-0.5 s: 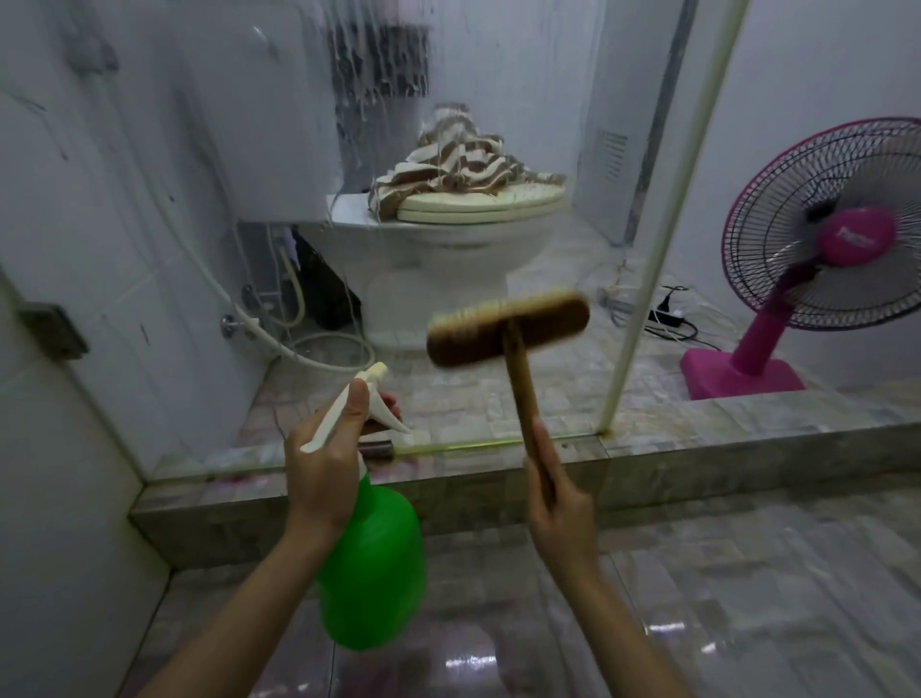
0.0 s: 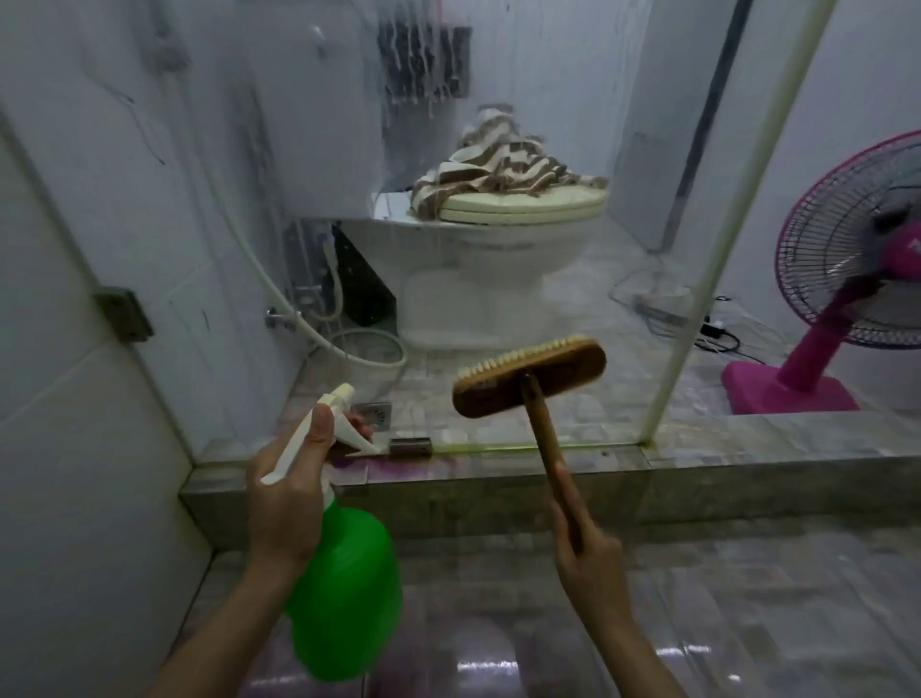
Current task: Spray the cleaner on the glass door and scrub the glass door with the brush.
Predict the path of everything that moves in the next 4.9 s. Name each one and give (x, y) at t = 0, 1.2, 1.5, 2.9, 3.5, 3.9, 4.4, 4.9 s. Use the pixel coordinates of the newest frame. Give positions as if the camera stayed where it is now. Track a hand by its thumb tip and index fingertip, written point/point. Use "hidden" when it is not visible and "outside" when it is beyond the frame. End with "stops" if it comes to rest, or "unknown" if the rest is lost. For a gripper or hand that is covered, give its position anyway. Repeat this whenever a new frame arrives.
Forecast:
green spray bottle: (343, 579) outside outside outside (368, 643) (428, 538) hidden hidden
wooden scrub brush: (540, 414) (305, 458) (381, 498) (484, 498) (631, 488) (586, 454) outside hidden
left hand: (319, 407)/(368, 426) (111, 515)/(177, 519) (127, 527)/(184, 538) (188, 528)/(229, 535) (366, 485)/(396, 500) (404, 417)/(434, 447) unknown
right hand: (547, 509)/(561, 455) (382, 527)/(343, 474) (376, 586)/(384, 532) (488, 560)/(493, 516) (623, 546)/(632, 499) (592, 497)/(591, 459) outside unknown

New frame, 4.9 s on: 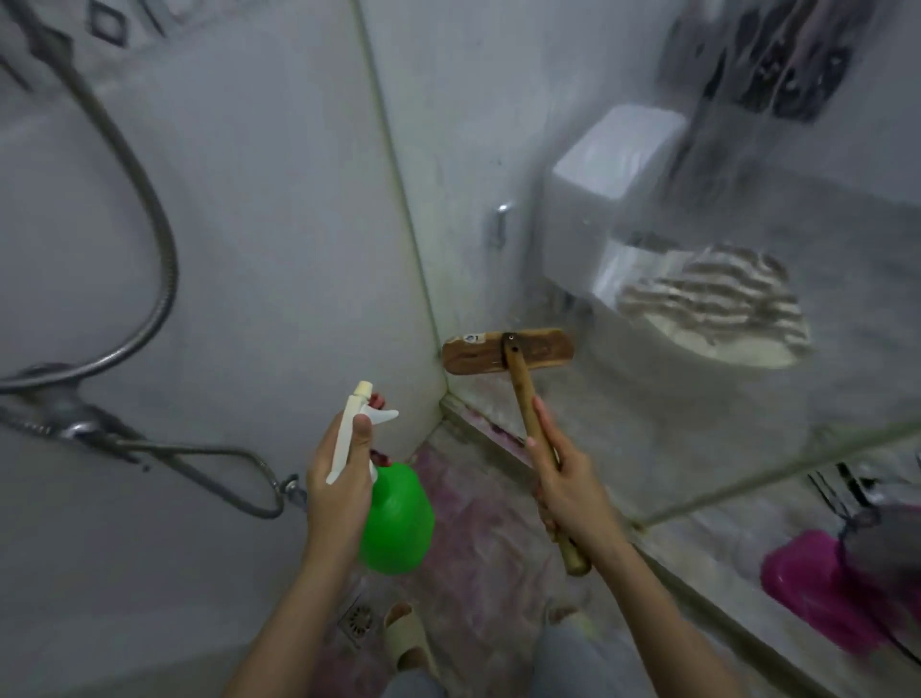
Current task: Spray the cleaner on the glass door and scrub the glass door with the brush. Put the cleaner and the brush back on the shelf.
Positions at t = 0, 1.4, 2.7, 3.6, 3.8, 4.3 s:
wooden scrub brush: (522, 386) hidden outside outside outside hidden

